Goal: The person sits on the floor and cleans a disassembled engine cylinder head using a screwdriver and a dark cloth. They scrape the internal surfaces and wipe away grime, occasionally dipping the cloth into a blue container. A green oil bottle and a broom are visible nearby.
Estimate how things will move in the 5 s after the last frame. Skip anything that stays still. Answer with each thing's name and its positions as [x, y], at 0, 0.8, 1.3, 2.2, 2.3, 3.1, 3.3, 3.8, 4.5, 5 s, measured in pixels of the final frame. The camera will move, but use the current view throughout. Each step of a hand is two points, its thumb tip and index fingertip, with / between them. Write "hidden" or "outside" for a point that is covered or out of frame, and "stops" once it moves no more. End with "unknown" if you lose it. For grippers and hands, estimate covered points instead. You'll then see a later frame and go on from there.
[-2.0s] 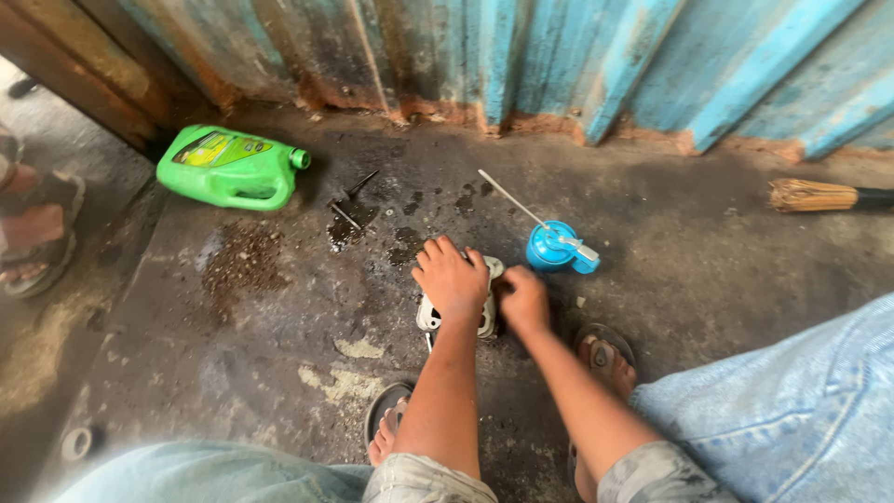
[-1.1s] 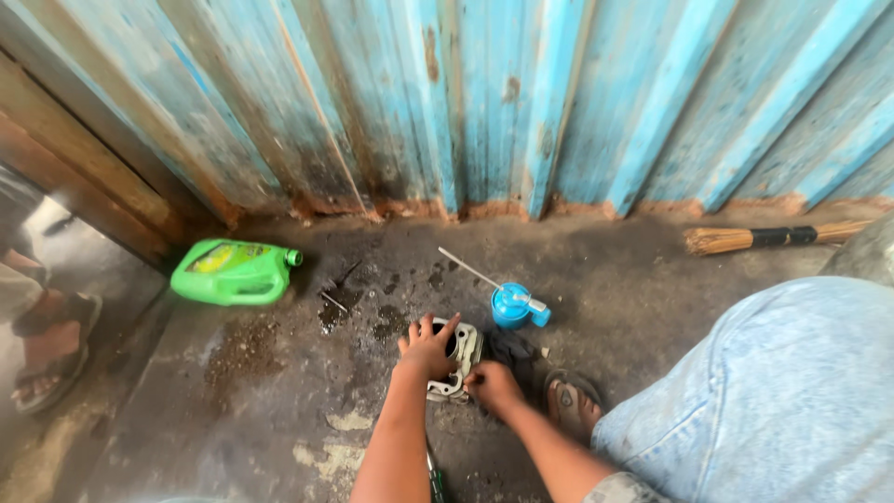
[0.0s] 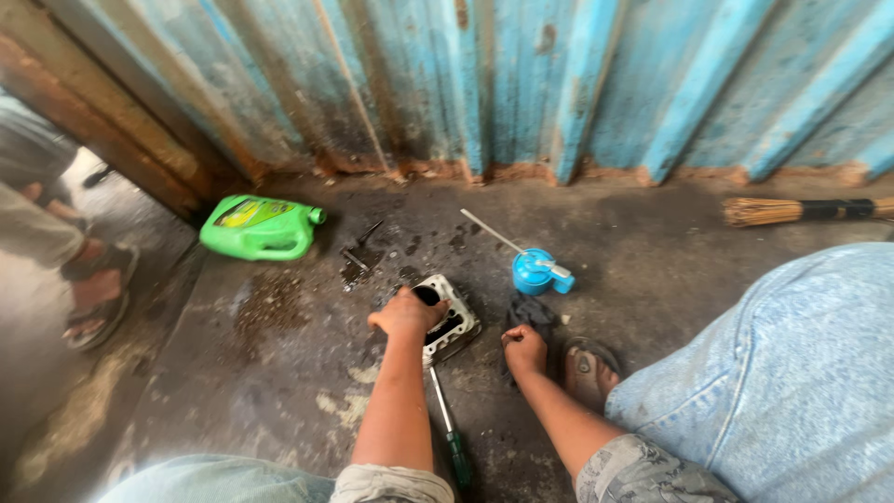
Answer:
silver engine cylinder block: [439, 317] [438, 303] [442, 304] [442, 298] [441, 296] [434, 298] [435, 303] [431, 300] [437, 302] [443, 306]
green-handled screwdriver: [451, 429] [451, 429] [451, 429] [451, 429] [451, 429] hidden hidden hidden [447, 422] [448, 403]
dark cloth: [529, 320] [529, 320] [529, 320] [517, 312] [514, 308] [510, 311] [506, 331] stops
left hand: [449, 305]/[403, 292] [448, 286]/[411, 283] [452, 287]/[411, 283] [453, 284]/[403, 288] [453, 284]/[405, 289] [446, 284]/[402, 289] [449, 286]/[405, 287] [448, 283]/[405, 287] [450, 287]/[400, 286] [453, 289]/[407, 290]
right hand: [504, 336]/[509, 335] [488, 342]/[493, 340] [441, 382]/[448, 378] [472, 321]/[475, 310] [465, 317]/[470, 303] [462, 329]/[454, 314] [427, 390]/[431, 380] [437, 416]/[451, 411] [457, 441]/[462, 428] [431, 408]/[443, 417]

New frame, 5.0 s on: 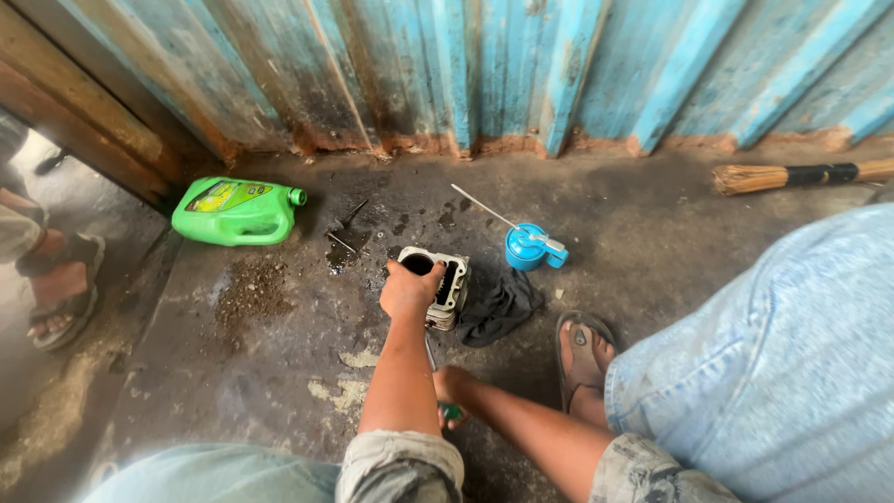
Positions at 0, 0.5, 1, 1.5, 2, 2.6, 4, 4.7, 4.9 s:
green-handled screwdriver: [439, 384] [476, 349] [470, 338] [452, 238] [447, 245] [462, 249] [482, 210] [478, 223] [478, 225]
left hand: [442, 268]/[394, 270] [444, 269]/[391, 255] [440, 279]/[413, 249] [388, 204]/[426, 222] [430, 152]/[440, 180] [259, 26]/[320, 78] [449, 233]/[451, 239] [457, 240]/[451, 238] [453, 243]/[450, 240]
right hand: [421, 390]/[434, 399] [474, 359]/[485, 354] [472, 335]/[495, 362] [447, 264]/[452, 281] [440, 263]/[438, 267] [448, 250]/[453, 252] [479, 213]/[492, 218] [482, 214]/[494, 224] [480, 216]/[486, 223]

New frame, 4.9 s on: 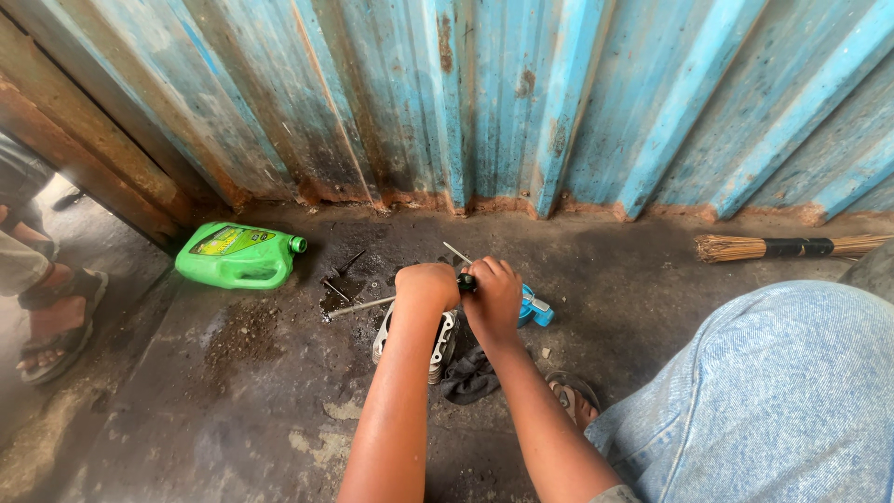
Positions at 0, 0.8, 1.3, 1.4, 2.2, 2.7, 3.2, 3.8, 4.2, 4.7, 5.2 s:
silver engine cylinder block: [423, 344] [423, 344] [423, 344] [423, 344] [423, 344] [423, 344] [423, 344] [423, 332] [421, 331] [415, 327] [416, 321]
green-handled screwdriver: [461, 282] [454, 282] [453, 283] [450, 280] [471, 276] [474, 280] [463, 273] [477, 316] [482, 321] [459, 323] [446, 318]
left hand: [441, 296]/[439, 293] [411, 177]/[383, 174] [392, 182]/[380, 188] [324, 170]/[339, 166] [420, 185]/[401, 163] [432, 183]/[408, 158] [367, 197]/[358, 199] [412, 306]/[406, 287] [411, 306]/[403, 291] [417, 304]/[396, 290] [422, 309]/[393, 288]
right hand: [465, 273]/[470, 280] [453, 291]/[466, 292] [455, 292]/[465, 287] [459, 286]/[470, 282] [476, 284]/[486, 274] [478, 283]/[487, 276] [462, 289]/[479, 281] [483, 326]/[473, 313] [485, 335]/[477, 321] [462, 335]/[458, 319] [447, 321]/[441, 318]

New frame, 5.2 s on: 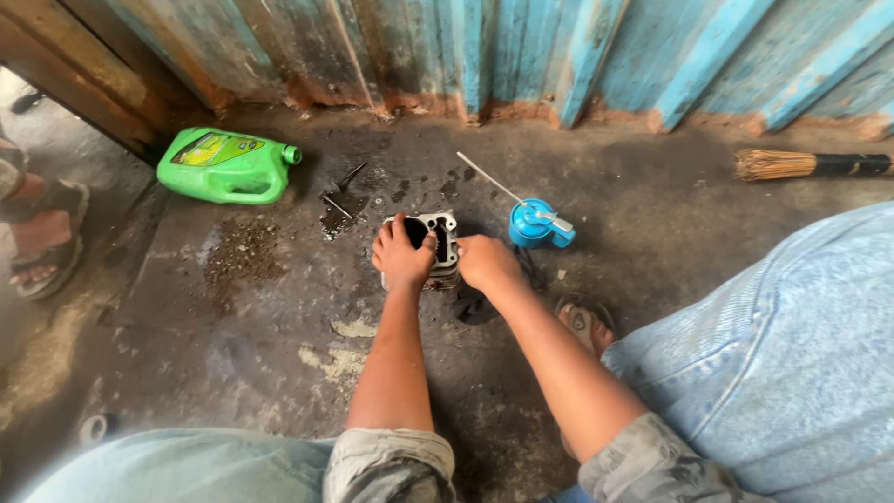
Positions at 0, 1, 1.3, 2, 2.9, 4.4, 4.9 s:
green-handled screwdriver: [460, 247] [452, 254] [450, 253] [444, 258] [451, 271] [462, 267] [463, 277]
left hand: [432, 237]/[400, 213] [439, 232]/[399, 226] [436, 234]/[401, 229] [435, 238]/[400, 237] [438, 236]/[399, 238] [429, 220]/[401, 226] [435, 220]/[406, 217]
right hand: [462, 250]/[454, 246] [458, 273]/[451, 249] [463, 269]/[448, 247] [448, 280]/[448, 256] [453, 298]/[457, 267] [459, 269]/[468, 270] [458, 278]/[465, 281]

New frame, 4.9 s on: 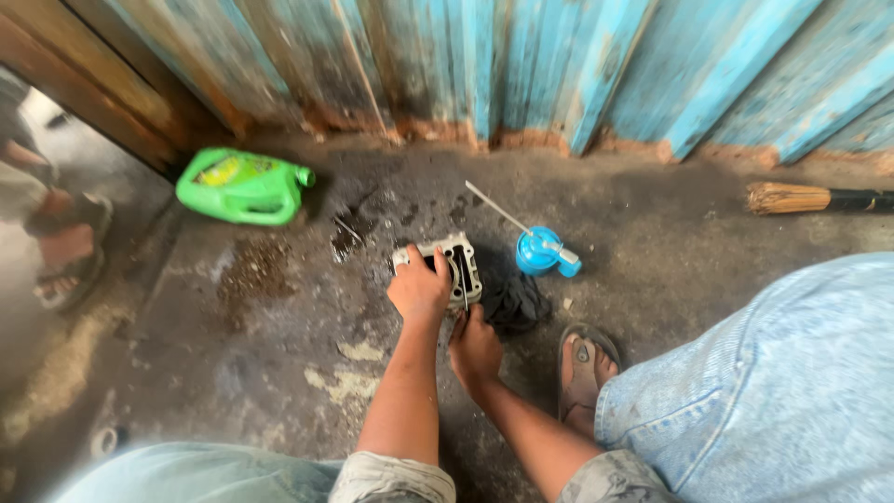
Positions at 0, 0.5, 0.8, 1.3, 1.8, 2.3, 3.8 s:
green-handled screwdriver: [465, 307] [463, 288] [454, 277] [467, 278] [466, 291] [470, 283] [459, 281]
right hand: [460, 309]/[467, 311] [459, 289]/[474, 296] [451, 279]/[473, 284] [462, 284]/[472, 286] [459, 293]/[474, 287] [463, 296]/[475, 287] [456, 280]/[460, 270]

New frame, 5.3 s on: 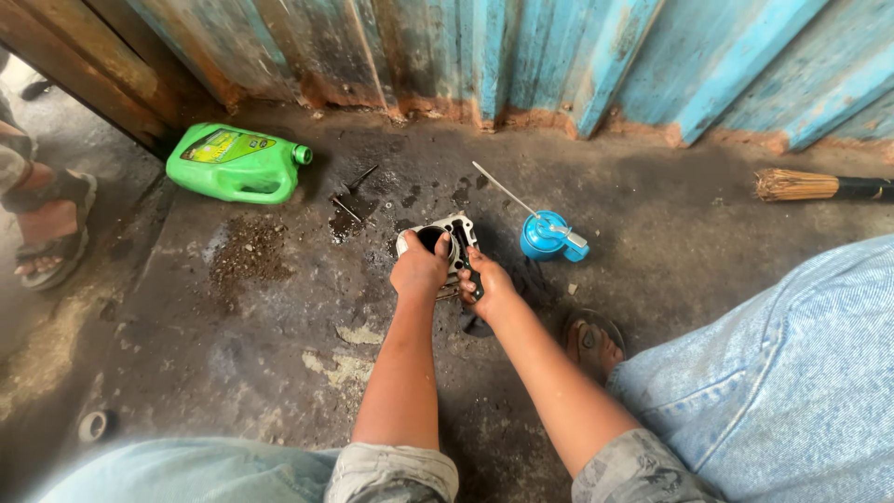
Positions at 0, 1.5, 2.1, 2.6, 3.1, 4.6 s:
green-handled screwdriver: [472, 274] [468, 253] [468, 258] [470, 254] [470, 260] [479, 271]

